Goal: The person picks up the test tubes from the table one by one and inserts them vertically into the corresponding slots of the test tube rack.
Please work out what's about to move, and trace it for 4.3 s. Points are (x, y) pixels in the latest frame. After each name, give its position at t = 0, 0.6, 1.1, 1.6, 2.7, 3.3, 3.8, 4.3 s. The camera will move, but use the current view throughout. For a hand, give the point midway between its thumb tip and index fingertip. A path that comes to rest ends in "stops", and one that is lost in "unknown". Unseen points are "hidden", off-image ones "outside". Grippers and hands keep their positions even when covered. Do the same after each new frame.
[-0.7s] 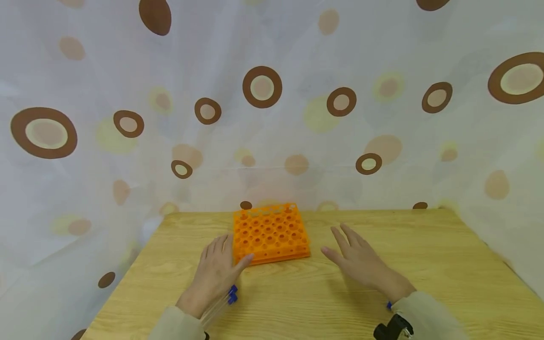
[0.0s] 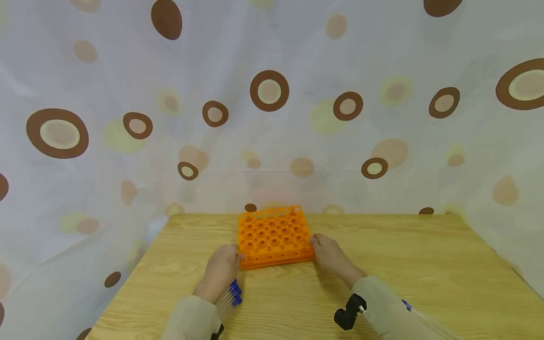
orange test tube rack: (275, 238) (277, 239) (284, 242) (293, 244) (309, 253) (318, 263) (323, 272) (327, 284)
left hand: (249, 253) (249, 250) (255, 254) (263, 256) (275, 262) (281, 275) (285, 285) (285, 298)
right hand: (314, 237) (317, 242) (325, 245) (334, 251) (352, 265) (363, 279) (370, 291) (377, 307)

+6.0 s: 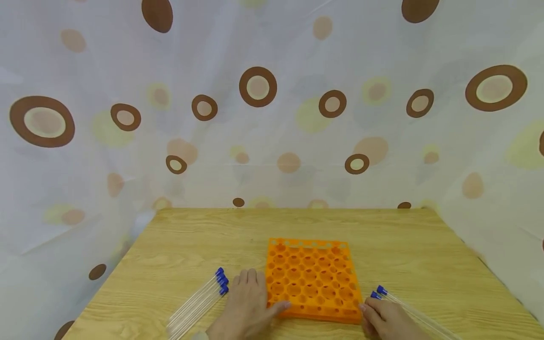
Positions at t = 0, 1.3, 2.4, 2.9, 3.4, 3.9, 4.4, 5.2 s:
clear test tube with blue cap: (416, 314) (416, 314) (410, 308) (411, 302) (409, 292) (402, 285) (390, 278) (365, 274)
right hand: (364, 309) (388, 284) (399, 292) (399, 286) (398, 274) (396, 260) (389, 255) (369, 261)

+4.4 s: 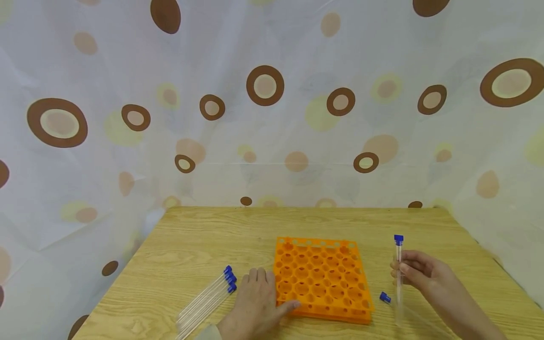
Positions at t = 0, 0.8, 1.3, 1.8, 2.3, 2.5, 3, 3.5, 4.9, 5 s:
clear test tube with blue cap: (400, 279) (374, 274) (363, 284) (370, 287) stops
right hand: (399, 255) (378, 262) (367, 273) (374, 275) (377, 276) (377, 278) (374, 273) (373, 274) (404, 289) (406, 291)

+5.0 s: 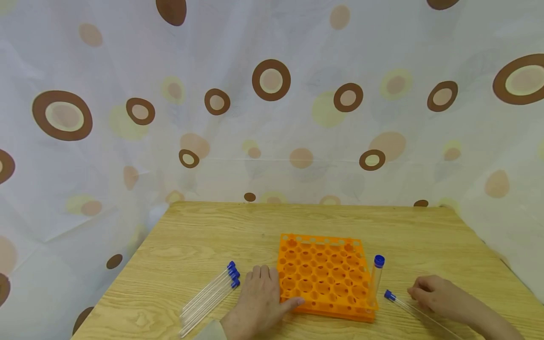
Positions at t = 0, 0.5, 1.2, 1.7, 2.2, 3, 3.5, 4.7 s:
clear test tube with blue cap: (422, 316) (422, 317) (418, 316) (410, 307) (403, 293) (389, 262) (382, 257) (372, 270)
right hand: (412, 291) (411, 301) (409, 302) (402, 290) (396, 271) (393, 245) (385, 246) (378, 259)

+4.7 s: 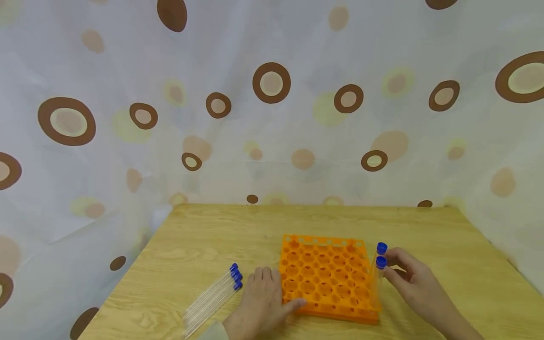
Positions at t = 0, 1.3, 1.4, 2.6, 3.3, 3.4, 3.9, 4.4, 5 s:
right hand: (380, 260) (381, 260) (382, 260) (382, 293) (372, 304) stops

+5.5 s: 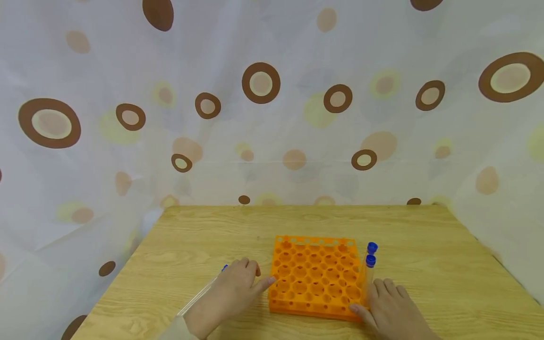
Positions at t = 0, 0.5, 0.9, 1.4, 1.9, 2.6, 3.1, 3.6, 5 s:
clear test tube with blue cap: (201, 292) (201, 292) (201, 292) (201, 292) (201, 292) (201, 291) (200, 285) (215, 268) (317, 252)
left hand: (273, 275) (245, 263) (224, 262) (215, 273) (214, 281) (214, 282) (213, 277) (229, 256) (326, 237)

